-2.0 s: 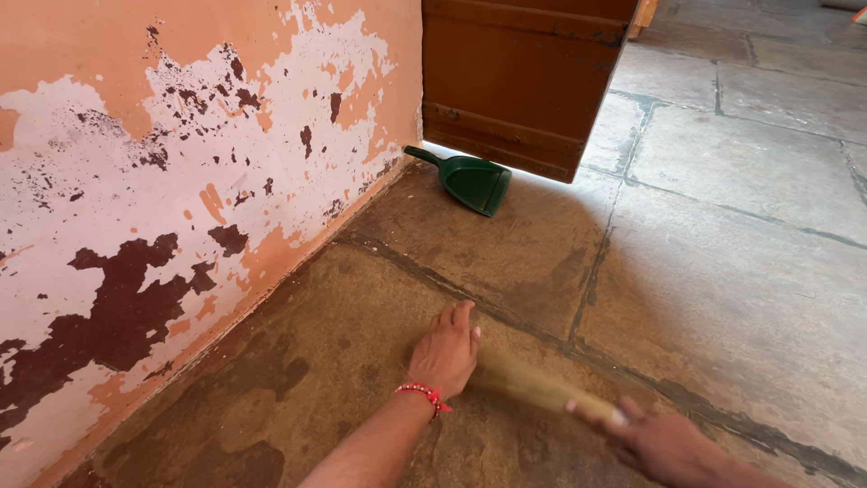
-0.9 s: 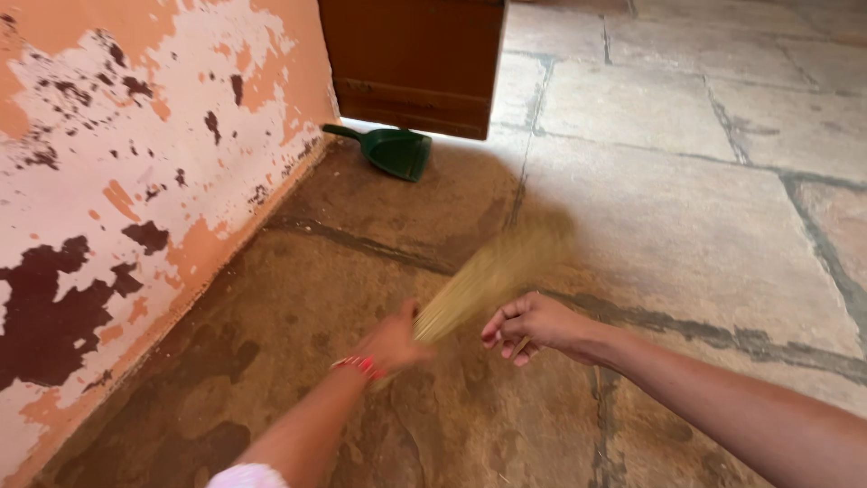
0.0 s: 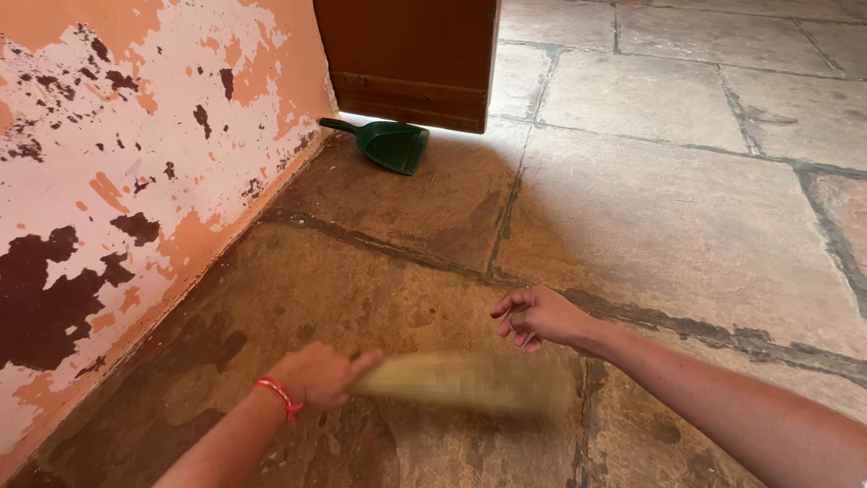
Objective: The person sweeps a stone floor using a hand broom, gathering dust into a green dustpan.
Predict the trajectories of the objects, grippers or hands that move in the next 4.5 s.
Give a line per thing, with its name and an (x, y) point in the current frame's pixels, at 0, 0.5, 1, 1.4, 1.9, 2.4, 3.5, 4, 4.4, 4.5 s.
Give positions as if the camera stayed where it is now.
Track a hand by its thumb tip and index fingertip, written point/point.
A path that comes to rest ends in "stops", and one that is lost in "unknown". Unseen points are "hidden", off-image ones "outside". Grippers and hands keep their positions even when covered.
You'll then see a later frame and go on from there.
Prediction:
straw hand broom: (440, 380) (414, 316) (386, 331) (478, 423) (477, 282) (531, 294) (608, 284) (515, 203) (638, 318) (610, 290)
left hand: (349, 383)/(374, 356) (349, 359)/(366, 314) (315, 357)/(353, 319) (383, 412)/(434, 395) (423, 316)/(454, 276) (472, 311)/(507, 282) (545, 297)/(604, 273) (495, 220)/(506, 195) (578, 307)/(631, 296) (565, 295)/(609, 283)
right hand: (516, 324)/(498, 314) (517, 313)/(503, 305) (512, 294)/(498, 288) (532, 292)/(520, 285) (589, 275)/(575, 271) (620, 257)/(601, 250) (690, 275)/(671, 261) (683, 268)/(665, 257) (656, 269)/(641, 257) (654, 279)/(638, 266)

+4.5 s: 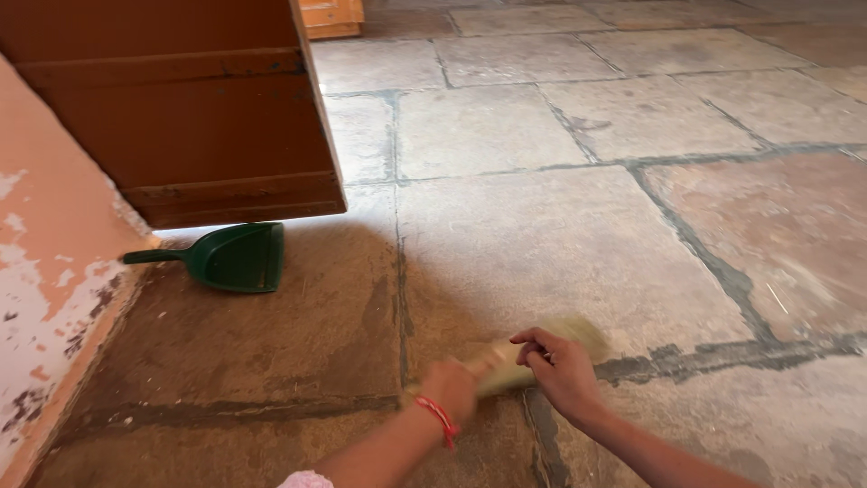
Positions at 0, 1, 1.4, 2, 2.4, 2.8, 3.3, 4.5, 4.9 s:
straw hand broom: (501, 365) (472, 299) (542, 330) (459, 244) (572, 320) (473, 237) (652, 342) (573, 202) (641, 215)
left hand: (462, 390)/(497, 356) (450, 330)/(461, 297) (514, 350)/(534, 330) (449, 277)/(459, 249) (536, 337)/(568, 322) (473, 267)/(467, 243) (544, 297)/(545, 231) (505, 219)/(504, 174) (483, 203)/(494, 163)
right hand: (534, 355)/(515, 343) (570, 300)/(557, 292) (579, 285)/(566, 276) (584, 280)/(571, 273) (581, 277)/(569, 273) (543, 288)/(541, 297) (596, 310)/(584, 318) (560, 210)/(554, 225) (608, 225)/(608, 237)

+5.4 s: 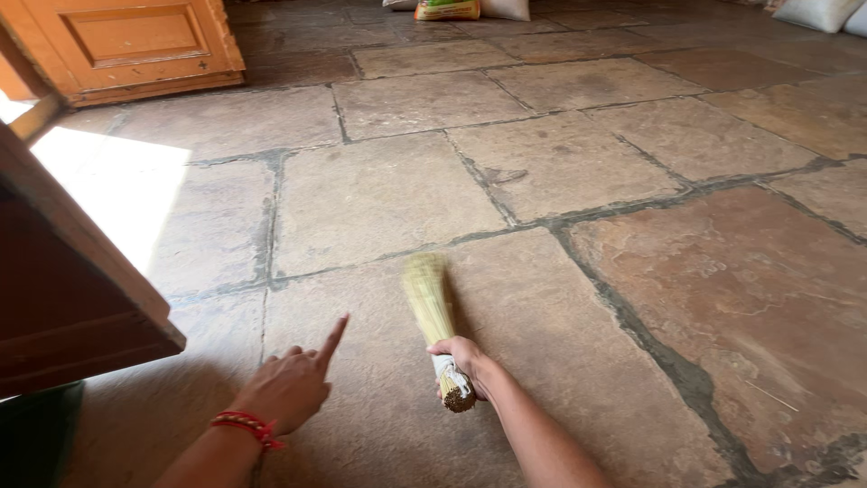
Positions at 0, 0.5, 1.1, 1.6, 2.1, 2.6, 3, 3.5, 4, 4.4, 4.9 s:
straw hand broom: (436, 323) (516, 325) (369, 332) outside (270, 329) (440, 370) (246, 309) (219, 355) (305, 340) (352, 375) outside
left hand: (324, 385)/(339, 319) (293, 389)/(280, 313) (360, 401)/(342, 384) outside/(373, 471) (255, 366)/(258, 336) (401, 406)/(408, 396) (234, 346)/(238, 308) (183, 382)/(203, 347) (291, 369)/(241, 362) (220, 417)/(192, 376) outside/(53, 464)
right hand: (432, 348)/(436, 362) (487, 330)/(482, 346) (332, 404)/(338, 399) (392, 451)/(387, 467) (380, 434)/(367, 449) (422, 386)/(406, 394) (437, 384)/(420, 394) (378, 384)/(361, 393) (288, 389)/(290, 406) (369, 435)/(390, 399) (391, 486)/(371, 451)

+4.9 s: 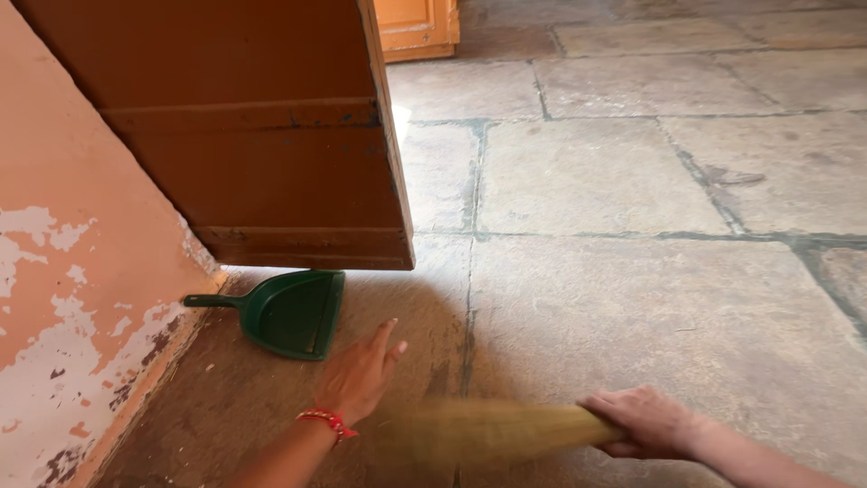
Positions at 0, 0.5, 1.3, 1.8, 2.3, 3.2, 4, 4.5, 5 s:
straw hand broom: (515, 430) (566, 271) (526, 292) (417, 407) (431, 340) (335, 418) (396, 382) (484, 320) (395, 367)
green plastic dustpan: (284, 312) (284, 312) (284, 312) (284, 312) (284, 312) (284, 312) (312, 285) (296, 282) (309, 294)
brown wooden door: (257, 129) (257, 129) (257, 129) (257, 129) (257, 129) (257, 129) (176, 73) stops
left hand: (403, 343)/(390, 319) (372, 352)/(360, 323) (385, 338)/(374, 307) (327, 340)/(329, 299) (275, 344)/(280, 294) (264, 290)/(267, 256) (358, 191)/(351, 144) (377, 193)/(370, 151) (362, 184)/(360, 143)
right hand: (598, 444)/(582, 408) (619, 266)/(614, 269) (585, 301)/(567, 283) (478, 407)/(469, 393) (486, 377)/(478, 350) (404, 419)/(378, 392) (455, 402)/(455, 383) (526, 350)/(522, 330) (455, 379)/(434, 352)

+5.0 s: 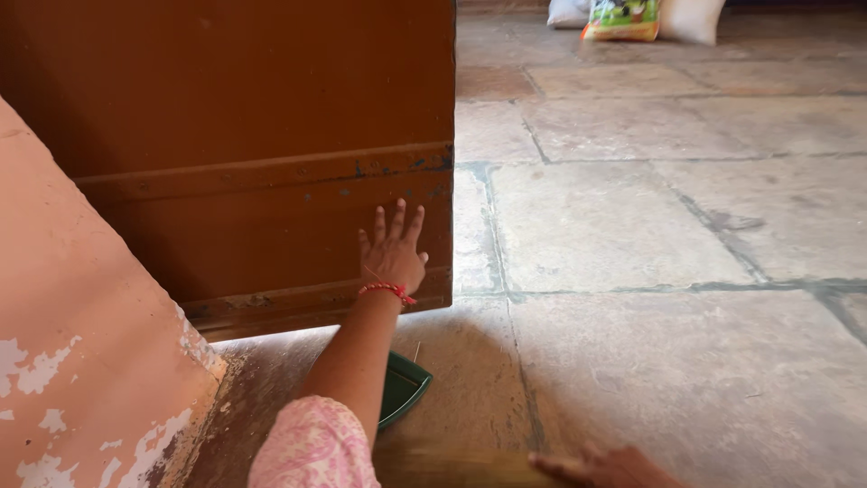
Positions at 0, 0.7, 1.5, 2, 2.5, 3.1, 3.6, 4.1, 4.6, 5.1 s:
straw hand broom: (488, 469) (501, 378) (515, 311) (492, 384) (462, 395) (464, 330) (414, 401) (443, 311) (366, 462) (412, 347)
green plastic dustpan: (377, 393) (344, 365) (340, 369) (339, 359) (330, 365) (381, 261) (378, 236) stops
brown wooden door: (257, 160) (243, 157) (245, 158) (212, 163) (197, 167) (167, 179) stops
left hand: (426, 254)/(420, 206) (359, 247)/(348, 202) (324, 218)/(310, 185) (359, 277)/(347, 243) (336, 305)/(317, 269) (365, 295)/(350, 261) (361, 306)/(344, 271) (349, 308)/(337, 274) (350, 324)/(337, 290) (339, 334)/(328, 297)
right hand: (567, 479)/(530, 443) (563, 419)/(533, 379) (558, 354)/(544, 317) (553, 401)/(519, 376) (534, 424)/(499, 393) (503, 348)/(479, 326) (473, 421)/(438, 395) (482, 352)/(467, 317) (412, 472)/(379, 459) (454, 378)/(435, 352)

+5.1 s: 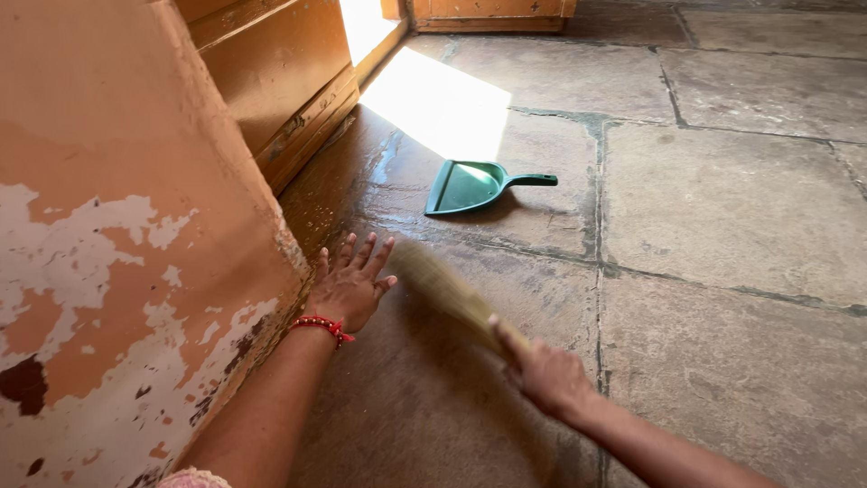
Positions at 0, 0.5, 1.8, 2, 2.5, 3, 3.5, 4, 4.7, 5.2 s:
straw hand broom: (467, 309) (409, 387) (388, 316) (351, 422) (382, 333) (428, 306) (566, 272) (619, 378) (607, 268) (520, 337)
left hand: (394, 277)/(391, 236) (389, 280)/(385, 237) (307, 288)/(307, 243) (306, 286)/(306, 243) (302, 290)/(304, 249) (341, 284)/(341, 246) (473, 298)/(470, 258) (590, 329)/(582, 287) (610, 308)/(584, 302) (485, 330)/(493, 313)
right hand: (506, 354)/(491, 321) (443, 408)/(424, 391) (435, 362)/(414, 321) (421, 434)/(381, 419) (421, 357)/(395, 330) (465, 353)/(451, 308) (599, 318)/(591, 273) (682, 421)/(640, 375) (597, 343)/(599, 311) (659, 427)/(658, 440)

